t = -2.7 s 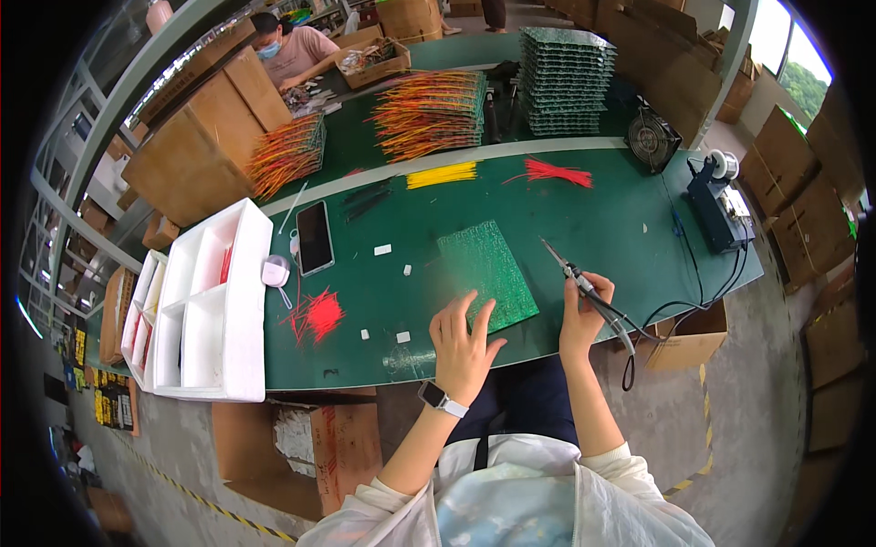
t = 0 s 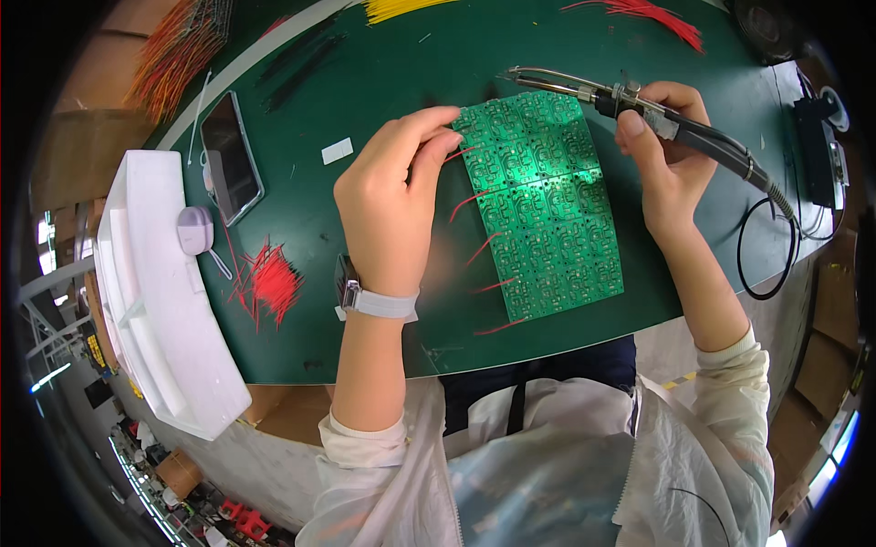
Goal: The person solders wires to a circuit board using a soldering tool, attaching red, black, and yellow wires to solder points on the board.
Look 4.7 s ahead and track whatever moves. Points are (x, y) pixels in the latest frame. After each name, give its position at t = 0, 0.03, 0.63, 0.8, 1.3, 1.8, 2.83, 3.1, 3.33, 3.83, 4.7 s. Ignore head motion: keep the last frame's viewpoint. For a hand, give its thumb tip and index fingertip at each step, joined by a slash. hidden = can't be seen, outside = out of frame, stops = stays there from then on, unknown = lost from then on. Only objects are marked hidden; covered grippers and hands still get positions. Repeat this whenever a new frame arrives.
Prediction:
soldering iron with solder feeder: (643, 109) (644, 96) (594, 51) (582, 34) outside outside outside outside outside outside outside
thin black wire: hidden hidden (414, 87) (405, 75) (388, 41) (381, 12) outside outside outside outside outside
left hand: (442, 139)/(442, 132) (445, 127)/(442, 120) (432, 81)/(427, 71) (427, 65)/(422, 56) (411, 30)/(406, 22) outside outside outside outside outside outside
right hand: (611, 119)/(631, 97) (616, 108)/(636, 86) (584, 60)/(599, 33) (575, 44)/(589, 20) (544, 3)/outside outside outside outside outside outside outside

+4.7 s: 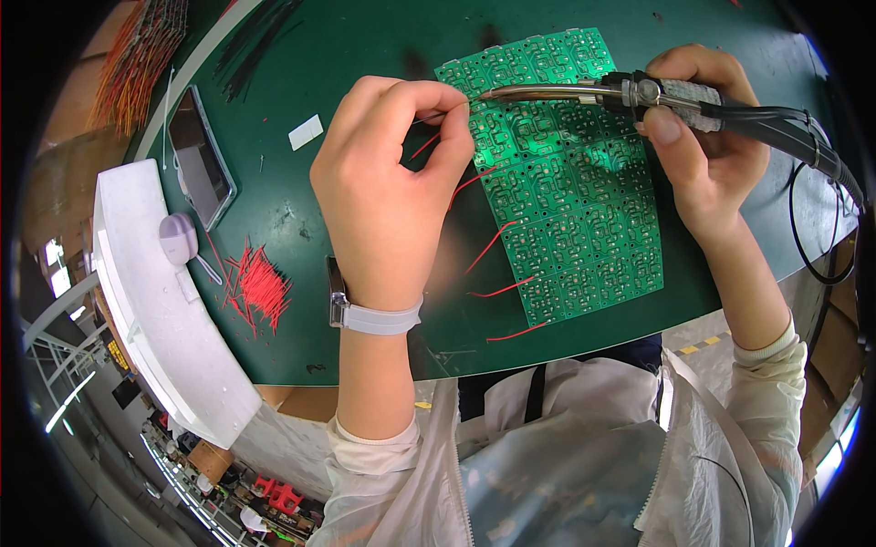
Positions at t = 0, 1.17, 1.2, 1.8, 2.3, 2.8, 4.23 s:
soldering iron with solder feeder: (657, 97) (664, 61) (664, 60) (677, 104) (667, 114) (666, 116) (685, 108)
thin black wire: (418, 120) (386, 99) stops
thin black wire: hidden hidden hidden (480, 127) (483, 130) (483, 128) (481, 104)
left hand: (444, 114)/(442, 103) (288, 4)/(279, 7) (285, 10)/(278, 15) (451, 139)/(450, 124) (454, 139)/(452, 129) (456, 139)/(454, 129) (446, 115)/(438, 102)

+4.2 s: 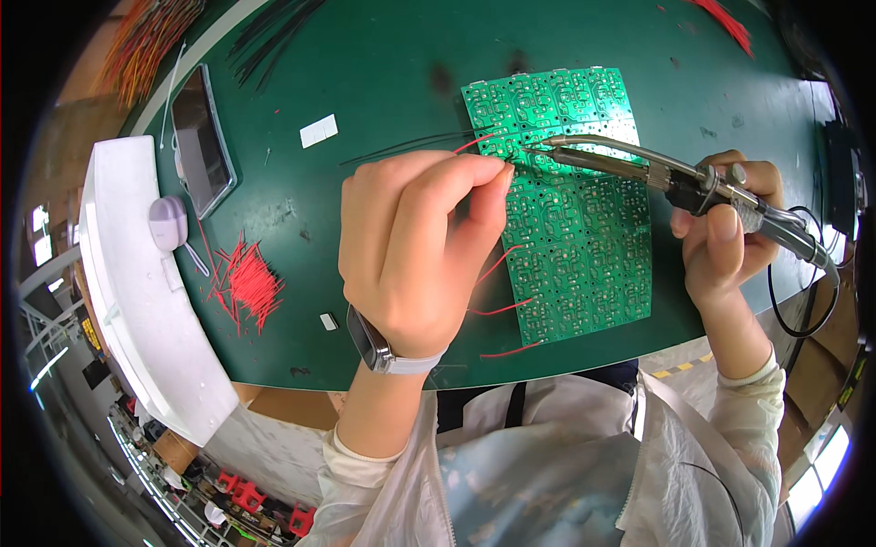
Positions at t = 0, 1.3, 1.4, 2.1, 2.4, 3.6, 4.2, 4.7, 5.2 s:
soldering iron with solder feeder: (698, 190) (693, 185) (693, 187) (692, 196) (692, 198) (688, 250) stops
left hand: (475, 165)/(474, 156) (476, 174)/(481, 161) (477, 175)/(482, 163) (477, 170)/(486, 162) (469, 167)/(474, 160) (484, 168)/(484, 156) (489, 172)/(484, 159) (476, 166)/(476, 154) (491, 180)/(493, 163)
right hand: (718, 211)/(718, 174) (702, 200)/(708, 176) (702, 200)/(708, 176) (691, 210)/(707, 179) (690, 210)/(707, 177) (663, 292)/(717, 244) stops

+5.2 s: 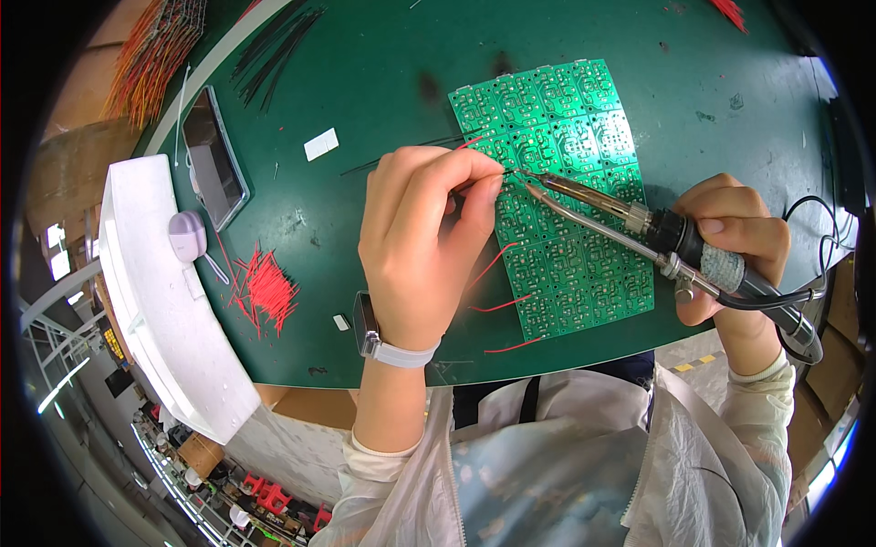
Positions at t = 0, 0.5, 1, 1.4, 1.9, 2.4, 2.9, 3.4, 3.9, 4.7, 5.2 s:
soldering iron with solder feeder: (683, 239) (707, 183) (686, 177) (670, 178) (664, 181) (661, 192) (671, 211) (678, 215) stops
thin black wire: (508, 171) (487, 180) (497, 182) (502, 181) (500, 180) (498, 182) (504, 183) hidden hidden hidden hidden
left hand: (485, 182)/(483, 166) (461, 179)/(455, 172) (469, 181)/(467, 177) (470, 183)/(470, 177) (468, 182)/(470, 178) (475, 195)/(476, 187) (472, 190)/(477, 184) (479, 195)/(484, 190) (479, 199)/(487, 193) (481, 205)/(488, 194) unknown
right hand: (659, 282)/(710, 230) (711, 204)/(731, 146) (685, 210)/(700, 142) (672, 202)/(679, 143) (664, 204)/(674, 145) (657, 220)/(677, 160) (658, 244)/(684, 177) (664, 250)/(691, 187) stops

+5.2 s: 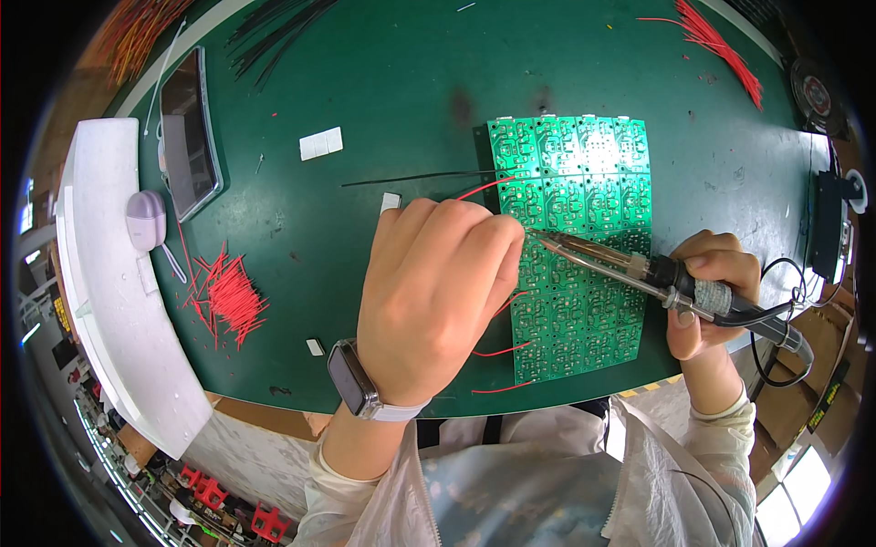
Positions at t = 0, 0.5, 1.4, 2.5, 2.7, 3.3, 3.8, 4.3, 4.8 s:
soldering iron with solder feeder: (680, 283) (680, 283) (711, 268) (718, 231) (724, 252) (676, 307) (667, 300) stops
thin black wire: hidden hidden (492, 229) (432, 253) stops
right hand: (660, 310)/(699, 261) (665, 313)/(696, 263) (704, 294)/(732, 251) (700, 245)/(737, 224) (709, 268)/(745, 236) (668, 323)/(693, 279) (662, 315)/(684, 273) (657, 316)/(683, 278) (657, 320)/(682, 282)

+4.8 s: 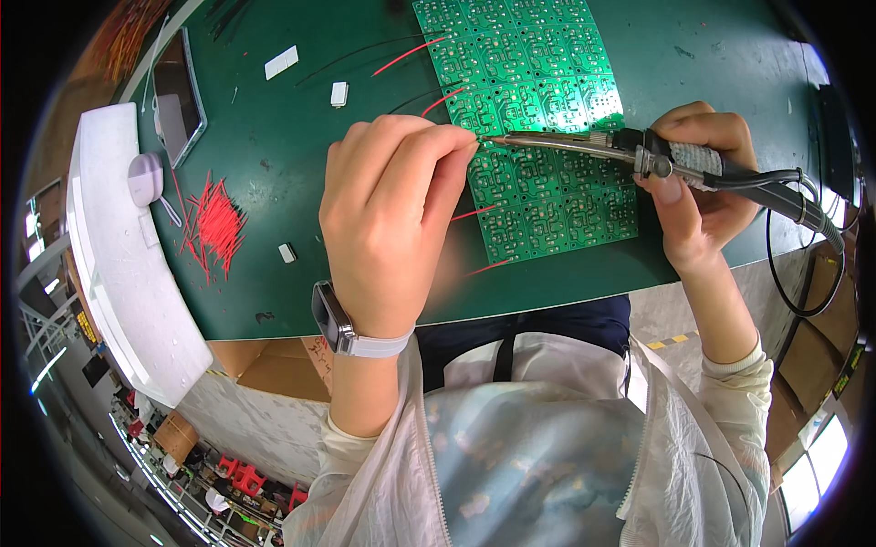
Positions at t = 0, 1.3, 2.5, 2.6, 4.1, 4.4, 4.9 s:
soldering iron with solder feeder: (653, 153) (658, 169) (656, 159) (655, 160) (745, 102) (736, 96) (745, 138)
green circuit board panel: (538, 122) (538, 122) (538, 122) (538, 122) (538, 122) (542, 97) (501, 46)
thin black wire: (482, 139) (489, 144) (479, 135) (478, 136) hidden hidden (363, 113)
left hand: (453, 148)/(456, 137) (454, 151)/(460, 138) (446, 144)/(454, 133) (446, 146)/(454, 135) (381, 286)/(375, 280) (569, 230)/(576, 211) outside
right hand: (647, 169)/(667, 126) (645, 189)/(671, 135) (645, 177)/(672, 131) (646, 176)/(672, 132) (715, 78)/(741, 73) (703, 72)/(731, 70) (717, 125)/(755, 124)

